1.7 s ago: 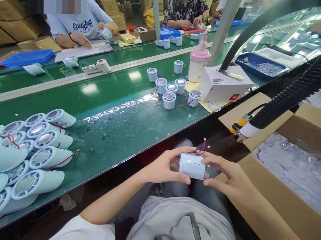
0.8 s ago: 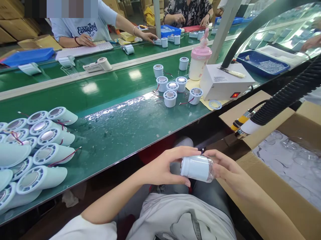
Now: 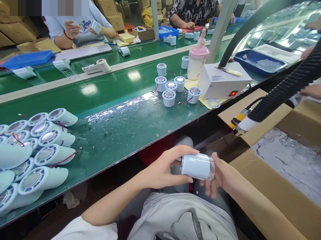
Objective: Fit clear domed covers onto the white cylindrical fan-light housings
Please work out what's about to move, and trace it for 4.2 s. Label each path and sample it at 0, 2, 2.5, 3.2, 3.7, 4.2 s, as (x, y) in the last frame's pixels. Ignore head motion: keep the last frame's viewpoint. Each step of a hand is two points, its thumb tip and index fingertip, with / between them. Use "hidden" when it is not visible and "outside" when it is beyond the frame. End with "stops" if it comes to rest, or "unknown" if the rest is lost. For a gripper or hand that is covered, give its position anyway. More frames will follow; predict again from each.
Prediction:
white cylindrical fan-light housing: (195, 166) (139, 64) (171, 65) stops
white cylindrical fan-light housing: (169, 98) (169, 98) (169, 98) (178, 148) (187, 156) (192, 157)
clear domed cover: (206, 168) (144, 66) (171, 68) stops
clear domed cover: hidden hidden hidden (205, 154) (201, 160) (201, 160)
left hand: (194, 185)/(200, 155) (148, 56)/(143, 64) (163, 76)/(162, 77) (181, 131)/(185, 143) (197, 175)/(194, 146) (195, 172)/(196, 147)
right hand: (208, 153)/(197, 168) (296, 136)/(299, 135) unknown

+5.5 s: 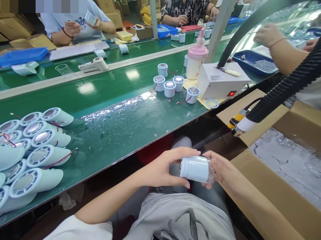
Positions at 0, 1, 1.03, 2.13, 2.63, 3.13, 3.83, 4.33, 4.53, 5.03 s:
white cylindrical fan-light housing: (194, 169) (194, 166) (195, 166) hidden (171, 63) stops
white cylindrical fan-light housing: (159, 83) (159, 83) (159, 83) (159, 83) (155, 82) (147, 95) (183, 158) (190, 159) (189, 156) (197, 153)
clear domed cover: (206, 171) (203, 169) (204, 169) hidden (170, 66) stops
clear domed cover: hidden hidden hidden hidden hidden (240, 156) (202, 162) (200, 160) (199, 159) (207, 158)
left hand: (193, 193)/(202, 154) (194, 184)/(198, 149) (194, 186)/(199, 148) unknown
right hand: (208, 157)/(201, 164) (205, 178)/(201, 164) (205, 178)/(201, 160) unknown

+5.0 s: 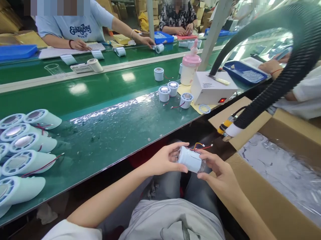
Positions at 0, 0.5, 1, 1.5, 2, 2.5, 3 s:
white cylindrical fan-light housing: (190, 159) (227, 142) (205, 167) (198, 169) (196, 172) (196, 174) (193, 173)
clear domed cover: (200, 163) (241, 146) (218, 171) (209, 172) (207, 174) (207, 177) (204, 175)
left hand: (191, 175)/(192, 145) (223, 146)/(221, 136) (196, 186)/(205, 156) (190, 196)/(204, 158) (190, 197)/(201, 160) (188, 200)/(202, 164) (192, 194)/(197, 160)
right hand: (198, 174)/(200, 159) (219, 153)/(223, 145) (205, 183)/(206, 167) (208, 179)/(202, 163) (209, 165)/(199, 167) (206, 158)/(198, 181) (203, 178)/(202, 160)

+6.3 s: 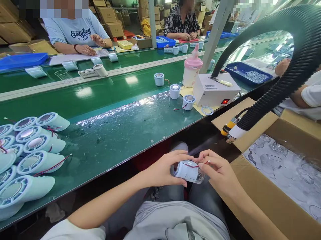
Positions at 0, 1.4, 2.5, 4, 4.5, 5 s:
white cylindrical fan-light housing: (187, 171) (191, 176) (191, 171) (169, 86) (145, 64) (196, 63)
white cylindrical fan-light housing: (175, 91) (175, 91) (175, 91) (175, 91) (175, 91) (170, 109)
clear domed cover: (197, 174) (200, 178) (199, 173) (173, 90) (146, 69) (194, 67)
left hand: (190, 190)/(196, 159) (189, 199)/(198, 160) (191, 186)/(194, 155) (165, 93)/(161, 87) (172, 72)/(168, 73) (174, 96)/(177, 111)
right hand: (198, 162)/(202, 174) (207, 172)/(199, 165) (205, 180)/(202, 167) (261, 142)/(258, 146) unknown

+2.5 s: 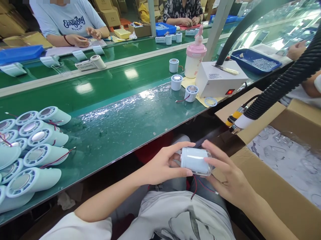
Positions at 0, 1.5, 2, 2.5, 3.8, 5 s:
white cylindrical fan-light housing: (194, 161) (170, 73) (143, 50) (200, 44) stops
white cylindrical fan-light housing: (177, 82) (177, 82) (177, 82) (171, 100) (190, 156) (224, 139)
clear domed cover: (204, 163) (174, 78) (144, 57) (197, 50) stops
clear domed cover: hidden hidden hidden (231, 153) (200, 159) (231, 144)
left hand: (194, 176)/(196, 146) (165, 83)/(161, 77) (172, 60)/(168, 62) (175, 87)/(178, 102) (191, 166)/(195, 141) (232, 139)/(231, 130)
right hand: (207, 170)/(205, 158) (265, 133)/(261, 137) unknown

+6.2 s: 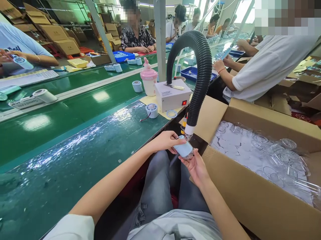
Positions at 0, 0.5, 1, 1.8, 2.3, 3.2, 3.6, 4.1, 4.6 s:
white cylindrical fan-light housing: (184, 147) (177, 158) (181, 150) (183, 147) (185, 149) (174, 189) (175, 194) (175, 196) (175, 198)
clear domed cover: (188, 153) (191, 162) (190, 156) (188, 152) (189, 155) (185, 191) (186, 195) (186, 197) (186, 198)
left hand: (188, 142)/(180, 141) (180, 168)/(183, 151) (182, 150)/(183, 141) (184, 143)/(184, 138) (188, 146)/(188, 143) (171, 217)/(179, 171) (171, 226)/(180, 176) (170, 227)/(179, 178) (169, 228)/(178, 183)
right hand: (194, 148)/(186, 148) (195, 152)/(187, 156) (195, 151)/(190, 149) (194, 148)/(189, 146) (196, 150)/(188, 149) (187, 205)/(185, 183) (188, 201)/(184, 180) (187, 180)/(185, 189) (183, 173)/(188, 220)

